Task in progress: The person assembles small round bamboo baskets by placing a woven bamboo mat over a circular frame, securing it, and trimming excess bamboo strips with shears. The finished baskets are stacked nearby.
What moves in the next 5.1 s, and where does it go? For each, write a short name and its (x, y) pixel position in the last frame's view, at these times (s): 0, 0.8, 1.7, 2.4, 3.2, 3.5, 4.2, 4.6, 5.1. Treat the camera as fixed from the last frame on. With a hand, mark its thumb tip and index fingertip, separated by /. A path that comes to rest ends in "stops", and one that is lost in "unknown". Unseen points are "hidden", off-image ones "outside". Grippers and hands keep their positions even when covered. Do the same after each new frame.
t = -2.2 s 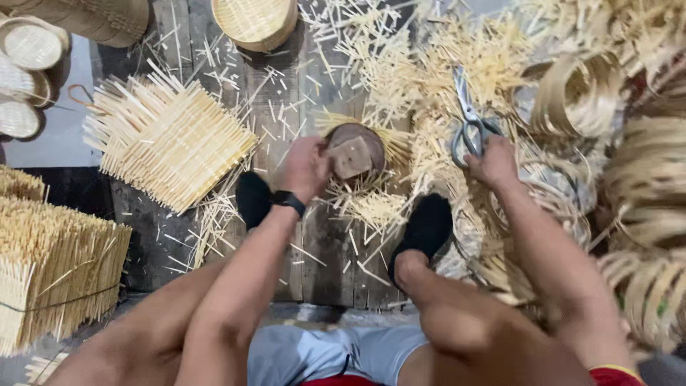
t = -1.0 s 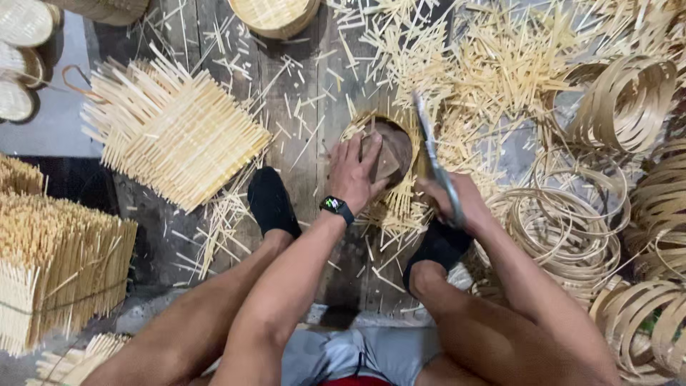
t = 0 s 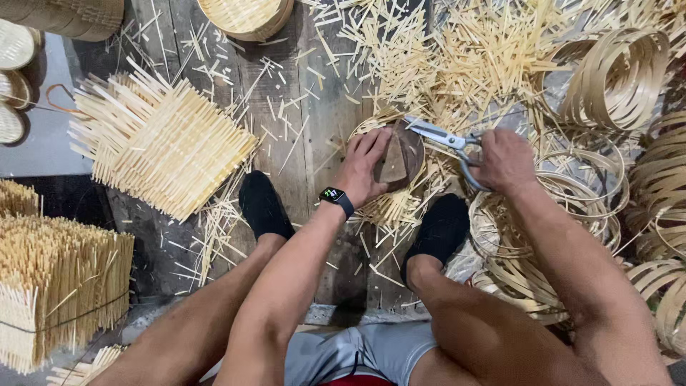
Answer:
metal shears: (454, 142) (450, 142) (439, 134) (444, 148) (435, 136) (438, 141) (469, 131) (501, 115) (500, 111)
round wooden mold with block handle: (394, 155) (397, 157) (390, 160) (394, 165) (393, 158) (393, 160) (389, 168) (396, 178) (400, 184)
round woven bamboo basket: (387, 153) (390, 156) (386, 158) (386, 162) (390, 158) (391, 160) (386, 168) (396, 175) (397, 182)
left hand: (384, 190)/(388, 129) (394, 187)/(381, 133) (411, 180)/(363, 139) (402, 198)/(385, 132) (410, 188)/(397, 131) (399, 198)/(415, 147) (375, 205)/(413, 181) (382, 143)/(373, 126) (391, 146)/(388, 141)
right hand: (468, 157)/(489, 145) (466, 159)/(484, 145) (449, 163)/(476, 140) (470, 152)/(480, 144) (464, 148)/(474, 142) (467, 150)/(481, 138) (489, 141)/(494, 141) (477, 163)/(493, 154) (430, 169)/(433, 170)

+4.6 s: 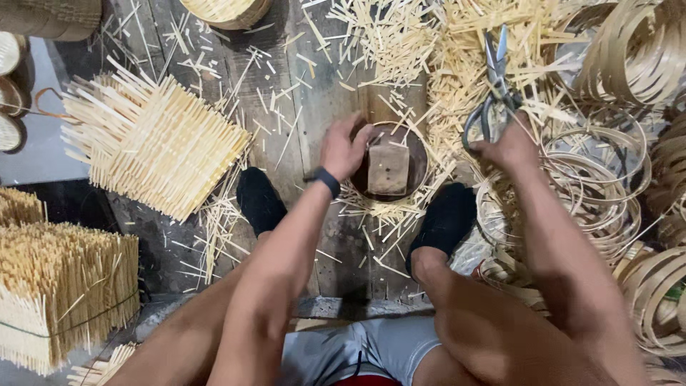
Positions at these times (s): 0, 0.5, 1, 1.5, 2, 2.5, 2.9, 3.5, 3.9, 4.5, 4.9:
round wooden mold with block handle: (388, 164) (393, 170) (390, 172) (387, 152) (384, 145) (390, 161) (445, 140) (453, 149) (453, 153) (390, 142) (369, 130)
round woven bamboo basket: (388, 161) (391, 167) (390, 178) (385, 154) (376, 140) (373, 139) (340, 125) outside outside outside outside
left hand: (370, 129)/(360, 111) (382, 131)/(379, 125) (354, 168)/(359, 170) (353, 168)/(358, 163) (364, 176)/(365, 167) (350, 130)/(354, 130) (314, 155)/(321, 152) (253, 58)/(259, 34) (230, 16)/outside (349, 111)/(357, 115) (262, 123)/(248, 104)
right hand: (473, 142)/(490, 130) (423, 152)/(427, 153) (429, 150)/(424, 160) (421, 171)/(419, 177) (428, 153)/(423, 156) (396, 183)/(411, 158) (468, 163)/(464, 148) (475, 168)/(474, 149) (473, 165)/(473, 152) (421, 143)/(398, 129) (409, 144)/(406, 141)

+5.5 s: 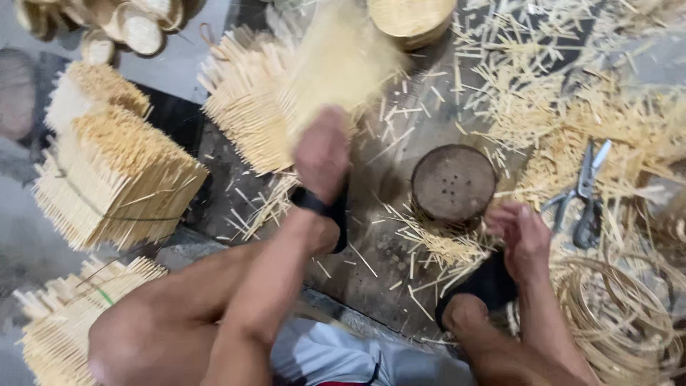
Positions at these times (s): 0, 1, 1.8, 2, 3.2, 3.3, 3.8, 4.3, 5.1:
woven bamboo mat: (338, 70) (460, 189) (465, 185) stops
bamboo hoop: hidden hidden outside outside outside outside (552, 319) (512, 290) (479, 209)
left hand: (336, 133)/(337, 118) (405, 180)/(393, 161) (354, 127)/(347, 117) (386, 118)/(379, 107) (618, 223)/(627, 217) (586, 197)/(599, 194) (553, 203)/(572, 259) (510, 175)/(509, 227) (451, 140)/(446, 162)
right hand: (525, 207)/(506, 202) (567, 208)/(586, 201) outside outside outside outside (567, 268)/(581, 259) (508, 227)/(519, 213) (555, 189)/(546, 201)

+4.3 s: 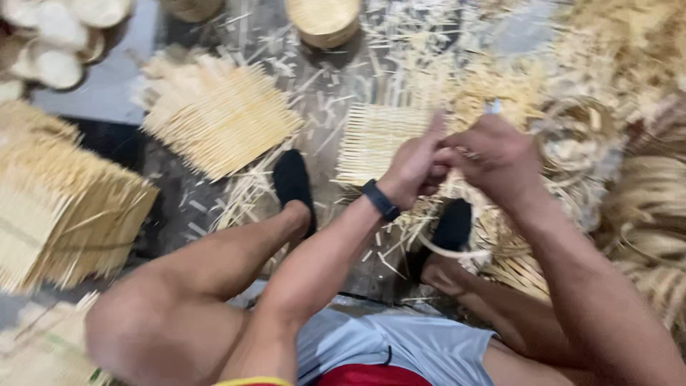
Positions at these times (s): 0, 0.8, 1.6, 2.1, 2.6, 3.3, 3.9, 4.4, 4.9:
round wooden mold with block handle: hidden hidden hidden hidden hidden hidden hidden (403, 134) (387, 164)
woven bamboo mat: (383, 142) (383, 142) (383, 142) (383, 142) (383, 142) (402, 150) (396, 153) (410, 127) (398, 154)
bamboo hoop: (456, 204) (415, 154) (394, 157) (394, 157) (398, 159) (398, 159) (392, 164) (405, 133) (388, 162)
left hand: (432, 110)/(442, 156) (380, 100)/(381, 120) (358, 153)/(352, 147) (359, 152)/(353, 145) (366, 142)/(360, 141) (400, 121)/(400, 124) (398, 123)/(392, 128) (385, 159)/(398, 149) (386, 182)/(375, 142)
right hand: (441, 150)/(446, 135) (467, 122)/(464, 135) (430, 159)/(434, 154) (431, 157)/(436, 153) (428, 159)/(432, 156) (378, 195)/(377, 212) (410, 132)/(412, 142) (536, 160)/(539, 158) (497, 211)/(508, 207)

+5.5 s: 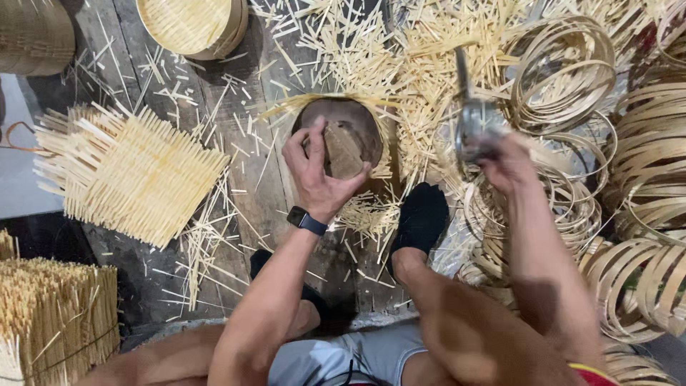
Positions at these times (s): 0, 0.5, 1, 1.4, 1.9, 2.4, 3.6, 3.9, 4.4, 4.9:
metal shears: (469, 113) (470, 170) (420, 135) (418, 133) (404, 131) (403, 130) (398, 132) (396, 131) (400, 128) (408, 123)
round wooden mold with block handle: (340, 139) (346, 145) (358, 149) (358, 154) (350, 151) (361, 152) (355, 160) (348, 155) (350, 154) (344, 152)
woven bamboo mat: (340, 134) (347, 140) (353, 148) (352, 152) (347, 150) (355, 153) (351, 156) (345, 153) stops
bamboo hoop: (340, 137) (345, 143) (354, 149) (353, 153) (347, 150) (355, 153) (352, 156) (346, 154) stops
left hand: (364, 171)/(321, 125) (369, 162)/(321, 124) (368, 172)/(343, 129) (352, 180)/(355, 131) (378, 164)/(322, 129) (371, 184)/(347, 123) (355, 185)/(365, 139) (373, 177)/(330, 129) (362, 185)/(348, 126) (356, 189)/(357, 130)
right hand: (477, 137)/(479, 131) (453, 195)/(479, 194) (443, 154)/(453, 137) (434, 148)/(455, 134) (420, 152)/(444, 128) (437, 146)/(447, 128) (424, 150)/(440, 131) (417, 148)/(437, 129) (422, 139)/(436, 121) (420, 138)/(447, 135)

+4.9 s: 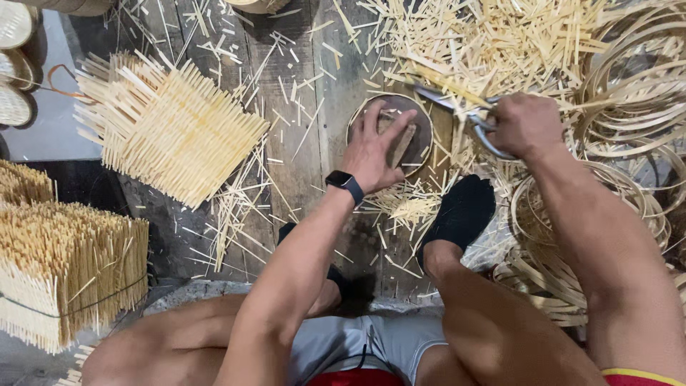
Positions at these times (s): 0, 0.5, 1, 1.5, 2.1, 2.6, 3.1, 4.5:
metal shears: (467, 110) (456, 117) (519, 98) (505, 105) stops
round wooden mold with block handle: (392, 135) (391, 131) (397, 135) (402, 154) (406, 145) (414, 130) (438, 130) (482, 150)
woven bamboo mat: (390, 135) (389, 129) (397, 133) (402, 147) (404, 145) (413, 130) (417, 117) (390, 77)
bamboo hoop: (390, 135) (389, 129) (397, 133) (402, 147) (404, 145) (413, 130) (417, 117) (390, 77)
left hand: (398, 176)/(412, 113) (415, 148)/(360, 115) (398, 99)/(374, 71) (409, 105)/(406, 101) (370, 141)/(367, 141) (408, 165)/(410, 164) (420, 150)/(406, 148) (389, 140)/(397, 114)
right hand: (475, 128)/(506, 128) (462, 139)/(492, 120) (506, 129)/(531, 128) (441, 140)/(442, 137) (441, 157)/(440, 157) (442, 163)/(437, 166) (432, 160)/(440, 136) (491, 151)/(482, 132)

